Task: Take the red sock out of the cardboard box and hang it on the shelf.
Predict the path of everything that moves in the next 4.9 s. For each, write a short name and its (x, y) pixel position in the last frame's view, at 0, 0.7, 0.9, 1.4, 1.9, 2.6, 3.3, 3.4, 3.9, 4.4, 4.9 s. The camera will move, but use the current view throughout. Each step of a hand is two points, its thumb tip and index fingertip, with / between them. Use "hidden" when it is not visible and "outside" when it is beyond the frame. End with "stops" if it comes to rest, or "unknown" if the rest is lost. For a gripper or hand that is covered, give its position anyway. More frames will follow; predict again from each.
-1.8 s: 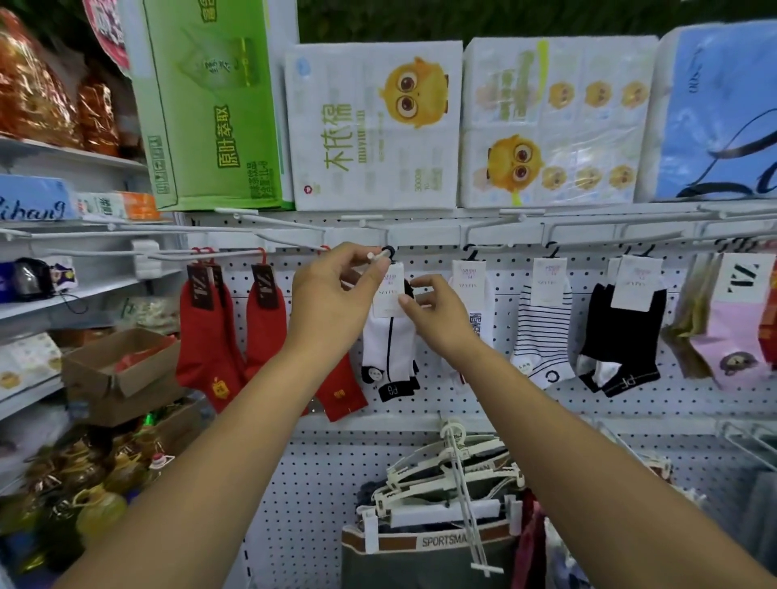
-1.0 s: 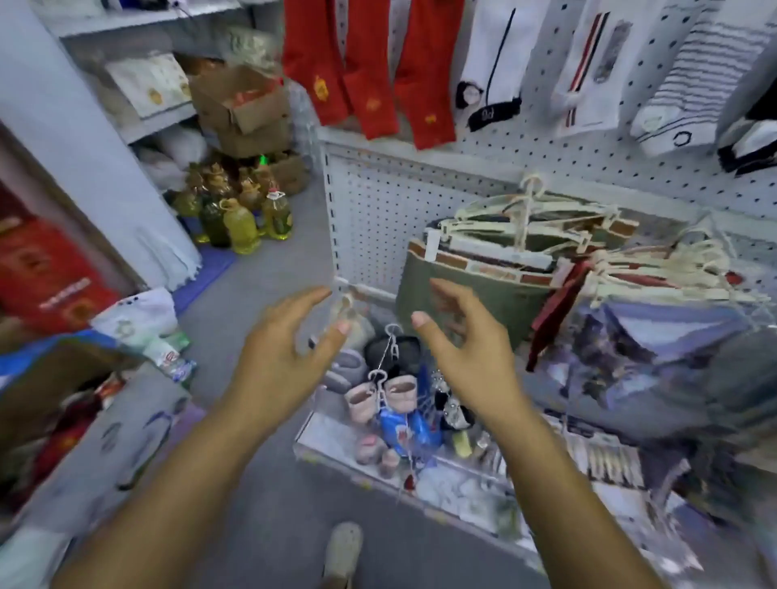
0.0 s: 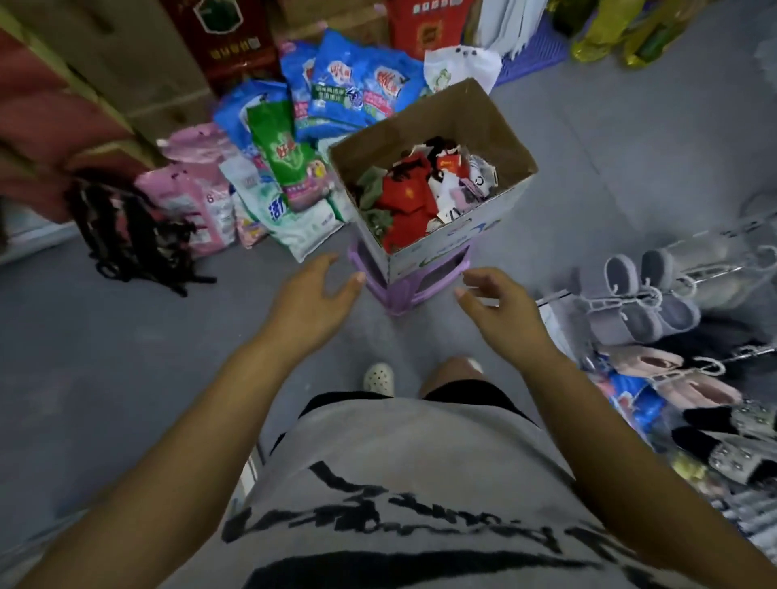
red socks with gold diamond emblem: (407, 194) (407, 194) (398, 189) (412, 186) (427, 156) (530, 327) outside outside outside outside outside
red socks with gold diamond emblem: hidden hidden hidden hidden (381, 152) (520, 250) outside outside outside outside outside
left hand: (362, 275)/(337, 253) (370, 193)/(363, 217) (357, 208)/(371, 226) (358, 204)/(374, 222) (397, 129)/(417, 177) (553, 299)/(544, 270) outside outside outside outside outside
right hand: (456, 292)/(461, 279) (411, 178)/(417, 168) (399, 187)/(406, 173) (413, 175)/(424, 179) (440, 137)/(438, 146) (599, 289)/(557, 296) outside outside outside outside outside

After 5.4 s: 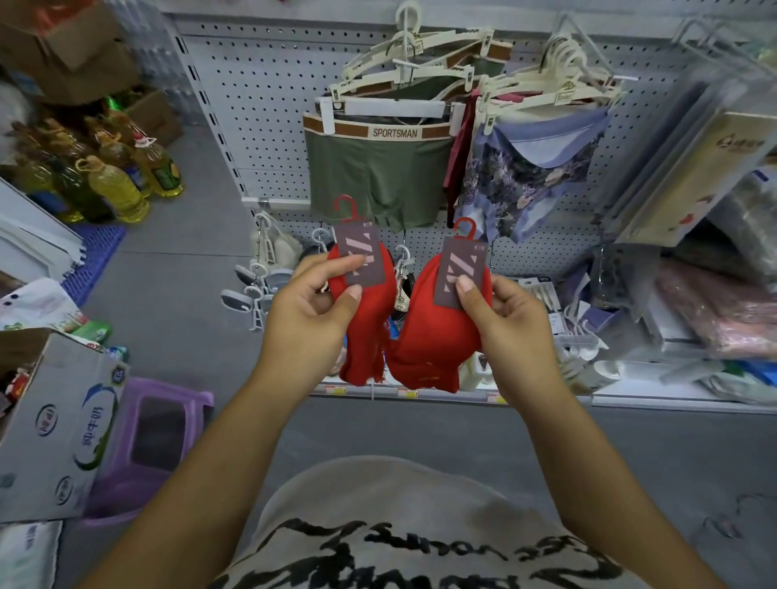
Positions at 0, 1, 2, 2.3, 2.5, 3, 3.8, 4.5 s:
red socks with gold diamond emblem: (439, 318) (317, 36) outside outside outside outside outside outside
red socks with gold diamond emblem: (364, 306) (241, 84) outside outside outside outside outside outside
left hand: (355, 289)/(365, 262) outside outside outside outside outside outside outside
right hand: (461, 279)/(455, 274) outside outside outside outside outside outside outside

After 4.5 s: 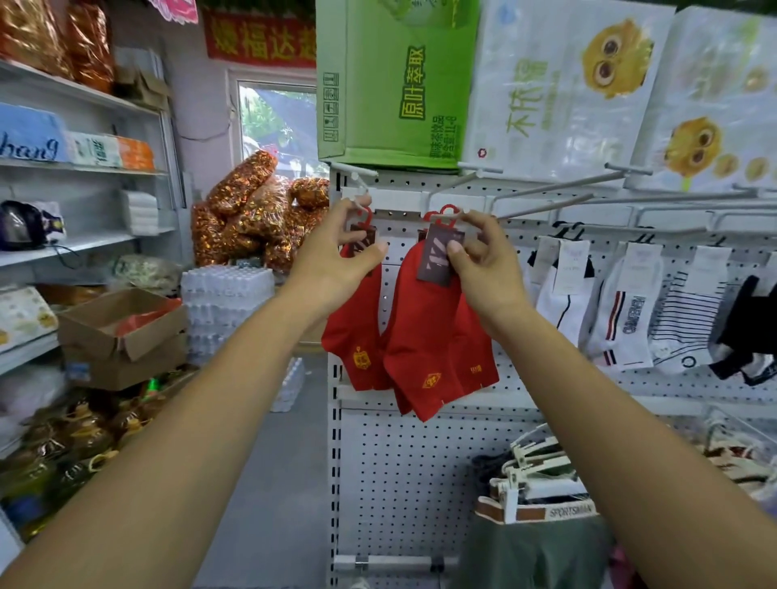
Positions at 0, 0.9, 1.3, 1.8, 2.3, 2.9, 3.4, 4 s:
red socks with gold diamond emblem: (424, 322) (402, 329) stops
left hand: (385, 242)/(373, 197) (397, 346)/(353, 282) outside outside unknown
right hand: (453, 249)/(452, 221) (481, 344)/(481, 308) outside outside outside outside outside outside

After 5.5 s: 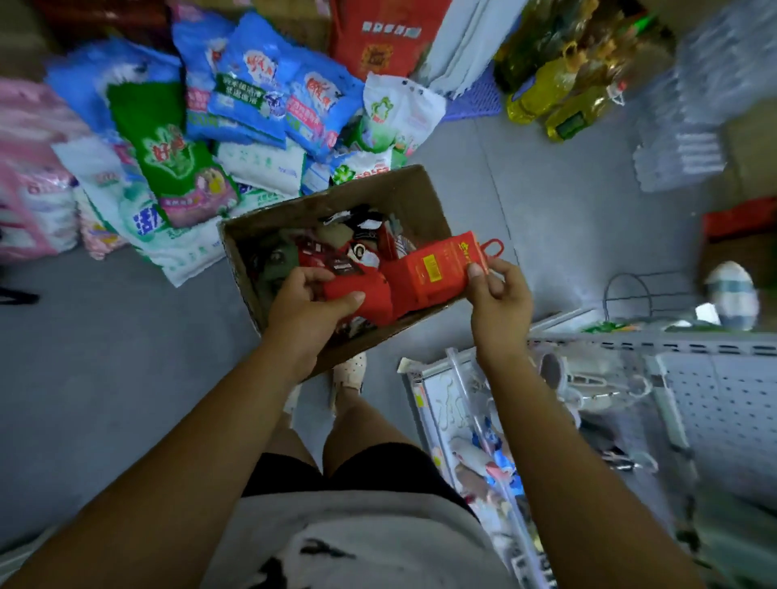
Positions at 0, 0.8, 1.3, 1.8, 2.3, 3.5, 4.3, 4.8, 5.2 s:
red socks with small gold mark and gray tag: (354, 295) (578, 495) outside outside outside outside outside outside outside
red socks with red and gold label: (425, 273) (560, 545) outside outside outside outside outside outside outside
left hand: (362, 293)/(334, 275) (571, 483)/(590, 480) outside outside outside outside unknown
right hand: (474, 267)/(477, 265) (660, 531)/(602, 490) outside outside outside outside outside outside outside

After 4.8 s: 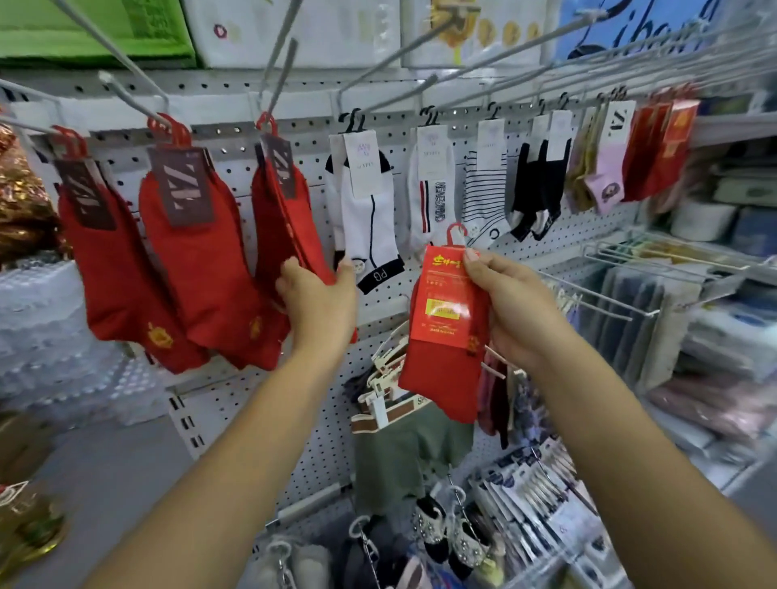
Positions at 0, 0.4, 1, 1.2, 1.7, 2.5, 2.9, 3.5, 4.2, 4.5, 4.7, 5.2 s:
red socks with small gold mark and gray tag: (295, 237) (296, 260) (296, 260) (296, 260) (296, 260) (296, 260) (296, 260) (296, 260) (296, 260) (296, 260) (296, 260) hidden
red socks with red and gold label: (446, 332) (580, 348) outside outside outside (733, 175) (682, 156) (641, 157) (644, 153) (661, 147) (661, 147) hidden
left hand: (345, 260)/(310, 261) (578, 294)/(577, 309) outside outside (761, 158)/(739, 163) (712, 86)/(688, 84) (730, 80)/(729, 70) (724, 83)/(720, 75) (745, 95)/(725, 69) (765, 139)/(749, 120) (774, 197)/(751, 182) outside
right hand: (460, 257)/(451, 270) (604, 274)/(580, 284) outside outside outside (737, 130)/(727, 132) (695, 110)/(693, 113) (655, 113)/(647, 116) (667, 129)/(646, 124) (712, 161)/(684, 141) (750, 194)/(722, 172) outside/(745, 445)

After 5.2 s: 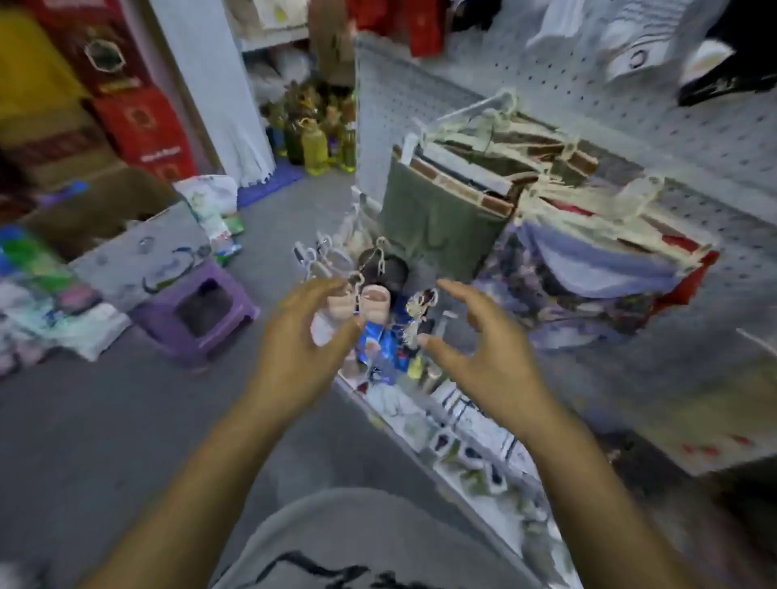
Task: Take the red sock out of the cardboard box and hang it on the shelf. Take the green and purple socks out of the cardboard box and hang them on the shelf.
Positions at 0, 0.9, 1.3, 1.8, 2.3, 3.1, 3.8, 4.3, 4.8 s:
green bear socks: hidden (96, 249) (96, 249) (96, 249) (93, 248) (52, 220) (45, 265) (37, 259) (26, 222)
purple bear socks: hidden hidden hidden (116, 278) (116, 278) (121, 279) (126, 280) (114, 277) (97, 215)
left hand: (358, 323)/(350, 290) (107, 276)/(92, 275) (100, 256)/(88, 264) (43, 237)/(48, 252) (49, 245)/(61, 250) (43, 206)/(67, 216) (28, 259)/(32, 262) (24, 255)/(23, 253) (14, 215)/(19, 215)
right hand: (420, 336)/(436, 282) (188, 260)/(191, 245) (146, 229)/(149, 224) (95, 226)/(105, 228) (99, 252)/(99, 249) (62, 217)/(59, 219) (109, 266)/(120, 268) (110, 260)/(109, 261) (101, 191)/(107, 195)

